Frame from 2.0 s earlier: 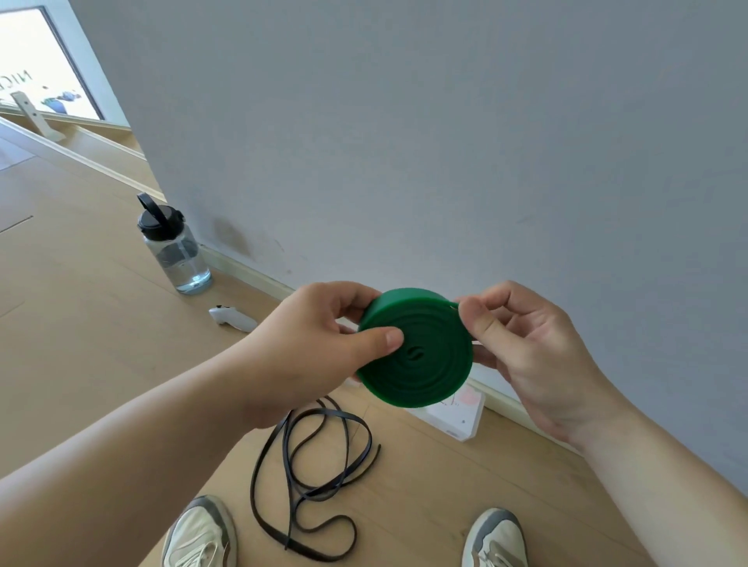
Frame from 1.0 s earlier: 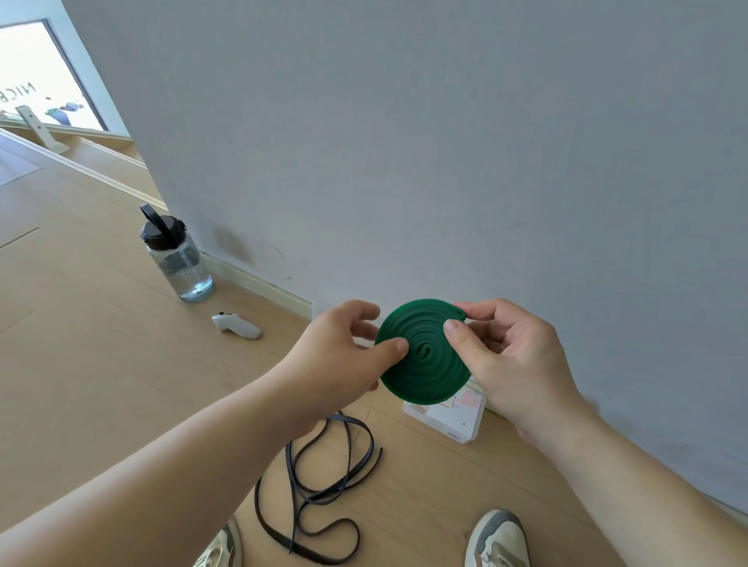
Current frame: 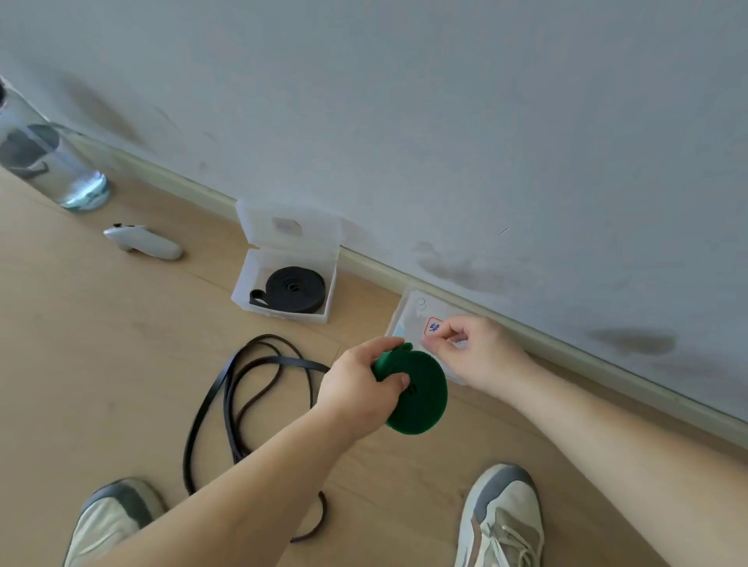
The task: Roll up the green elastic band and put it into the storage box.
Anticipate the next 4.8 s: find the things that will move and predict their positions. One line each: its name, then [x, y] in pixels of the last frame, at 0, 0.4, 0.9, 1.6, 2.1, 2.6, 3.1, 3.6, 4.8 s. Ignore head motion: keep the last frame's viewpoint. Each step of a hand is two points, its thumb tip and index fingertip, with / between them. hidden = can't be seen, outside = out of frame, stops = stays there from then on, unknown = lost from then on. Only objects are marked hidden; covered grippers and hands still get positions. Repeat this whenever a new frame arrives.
green elastic band: [411, 389] [401, 384] [396, 387] [374, 363] [403, 346] [399, 362] [392, 367] [407, 369] [424, 376]
clear plastic storage box with white label: [423, 327] [430, 330] [410, 330] [413, 343] [423, 331] [423, 331] [423, 331] [423, 346] [428, 351]
left hand: [405, 373]/[405, 337] [395, 382]/[391, 351] [391, 379]/[392, 347] [360, 357]/[366, 327] [389, 341]/[382, 316] [391, 359]/[403, 328] [390, 356]/[399, 338] [361, 364]/[355, 362] [421, 407]/[425, 377]
right hand: [424, 340]/[433, 350] [426, 369]/[446, 330] [412, 357]/[432, 332] [452, 315]/[452, 321] [411, 362]/[421, 346] [396, 349]/[389, 320] [403, 363]/[402, 354] [424, 362]/[426, 354] [446, 377]/[446, 380]

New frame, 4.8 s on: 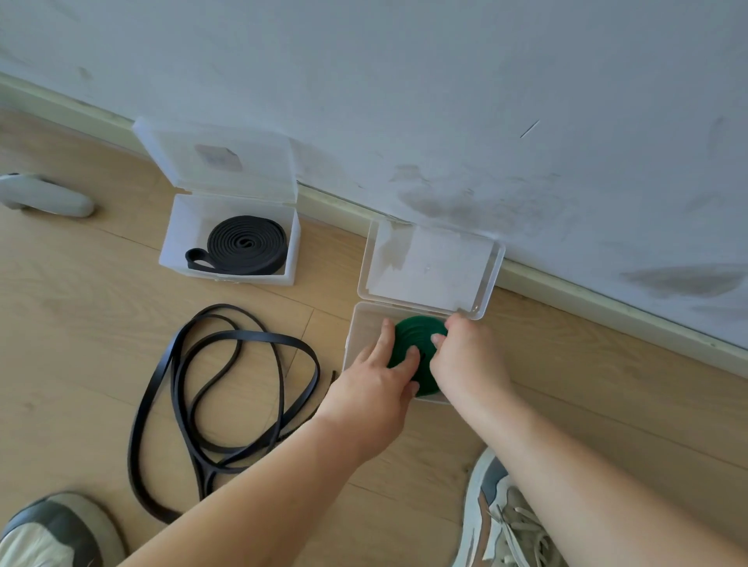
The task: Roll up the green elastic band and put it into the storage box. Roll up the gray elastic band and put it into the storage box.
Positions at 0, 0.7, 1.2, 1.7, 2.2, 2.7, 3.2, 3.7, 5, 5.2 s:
green elastic band: [418, 352] [421, 358] [417, 357] [439, 344] stops
dark gray elastic band: [199, 433] [199, 433] [199, 433] [199, 433] [199, 433] [132, 462] hidden hidden hidden hidden
clear plastic storage box with white label: [421, 310] [421, 310] [421, 310] [413, 321] [449, 298] stops
left hand: [416, 380]/[419, 342] [400, 405]/[415, 381] [389, 380]/[390, 359] [366, 399]/[358, 366] [330, 375]/[323, 365] [291, 422]/[292, 402] [324, 361]/[305, 363] unknown
right hand: [445, 341]/[445, 344] [428, 393]/[420, 350] [409, 391]/[417, 353] [464, 282]/[458, 284] [469, 317]/[484, 325] [355, 365]/[363, 340] [309, 329]/[316, 346] unknown

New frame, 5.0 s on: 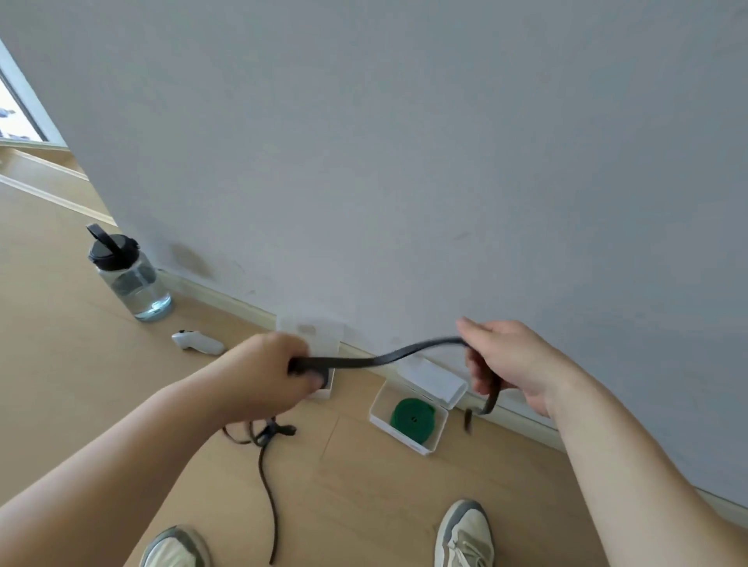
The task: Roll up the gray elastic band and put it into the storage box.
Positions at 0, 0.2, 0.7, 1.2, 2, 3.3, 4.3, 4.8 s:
dark gray elastic band: [321, 364] [351, 336] [310, 355] [343, 351] [409, 330] [375, 429] [342, 450] [339, 478]
left hand: [315, 378]/[295, 383] [369, 346]/[392, 340] [266, 377]/[272, 390] [335, 356]/[359, 330] [368, 405]/[346, 400] [375, 360]/[379, 349] [287, 428]/[287, 431] [343, 375]/[355, 361]
right hand: [456, 322]/[470, 362] [418, 285]/[396, 324] [419, 281]/[441, 326] [360, 315]/[399, 368] [462, 267]/[479, 313] [381, 318]/[392, 384] [466, 289]/[472, 337] [369, 330]/[401, 382]

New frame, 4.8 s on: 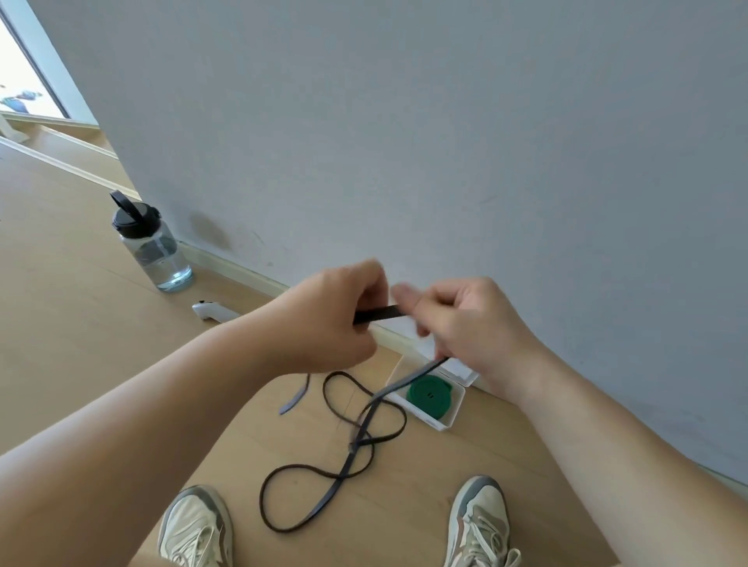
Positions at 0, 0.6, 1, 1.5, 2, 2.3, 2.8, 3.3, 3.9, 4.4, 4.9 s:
dark gray elastic band: [365, 423] [391, 445] [388, 451] [355, 426] [372, 406] [380, 392] [387, 406] [373, 412] [364, 413] [364, 418] [371, 416]
left hand: [366, 330]/[380, 314] [400, 353]/[399, 345] [354, 327]/[357, 336] [411, 301]/[395, 289] [372, 292]/[378, 282] [387, 298]/[396, 290] [390, 301]/[403, 288] [385, 300]/[404, 287] [371, 291]/[386, 278] [386, 293]/[395, 281] [390, 314]/[396, 308]
right hand: [396, 282]/[427, 337] [406, 286]/[379, 308] [452, 275]/[445, 313] [387, 273]/[387, 329] [411, 303]/[400, 304] [405, 289]/[386, 306] [426, 289]/[412, 322] [413, 288]/[406, 297] [392, 298]/[383, 308] [398, 295]/[386, 311] [399, 308]/[390, 321]

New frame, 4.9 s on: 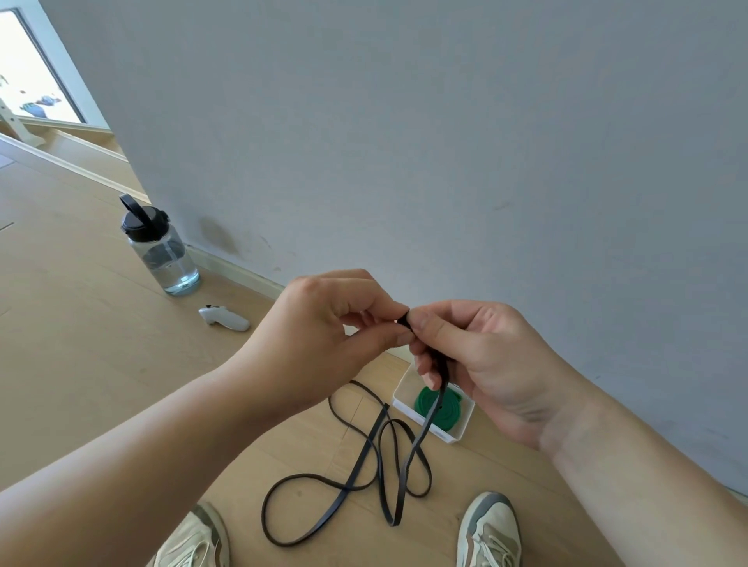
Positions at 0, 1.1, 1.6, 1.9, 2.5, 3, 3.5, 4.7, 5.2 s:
dark gray elastic band: [381, 438] [394, 443] [371, 451] [367, 447] [370, 446] [366, 451] [368, 445] [359, 455] [368, 440]
left hand: [402, 328]/[409, 322] [420, 332]/[401, 322] [394, 338]/[422, 318] [388, 316]/[408, 303] [411, 345]/[399, 333] [396, 322]/[420, 303] [403, 325]/[398, 300] [409, 333]/[422, 307] [416, 336]/[405, 304]
right hand: [412, 321]/[401, 335] [422, 328]/[404, 340] [412, 338]/[403, 346] [413, 305]/[387, 329] [415, 325]/[404, 330] [412, 314]/[392, 332] [415, 311]/[380, 322] [422, 317]/[409, 325] [422, 323]/[418, 320]

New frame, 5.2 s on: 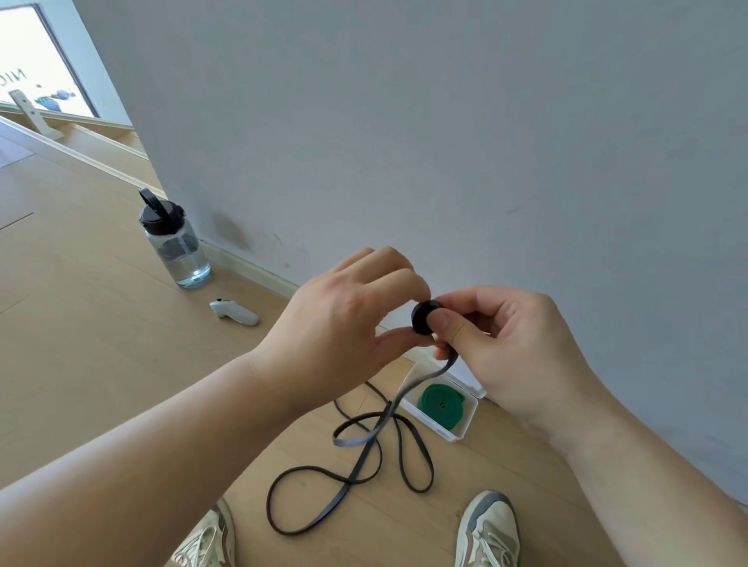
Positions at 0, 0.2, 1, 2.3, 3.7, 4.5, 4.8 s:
dark gray elastic band: [381, 423] [388, 412] [387, 411] [385, 405] [372, 404] [377, 396] [353, 394]
left hand: [429, 328]/[419, 298] [428, 322]/[438, 295] [427, 317]/[412, 302] [433, 310]/[399, 293] [386, 307]/[400, 299] [383, 290]/[388, 277] [382, 289]/[385, 279]
right hand: [435, 316]/[430, 313] [440, 311]/[432, 316] [436, 316]/[428, 312] [436, 305]/[428, 305] [422, 322]/[415, 307] [417, 316]/[409, 303] [422, 298]/[408, 277]

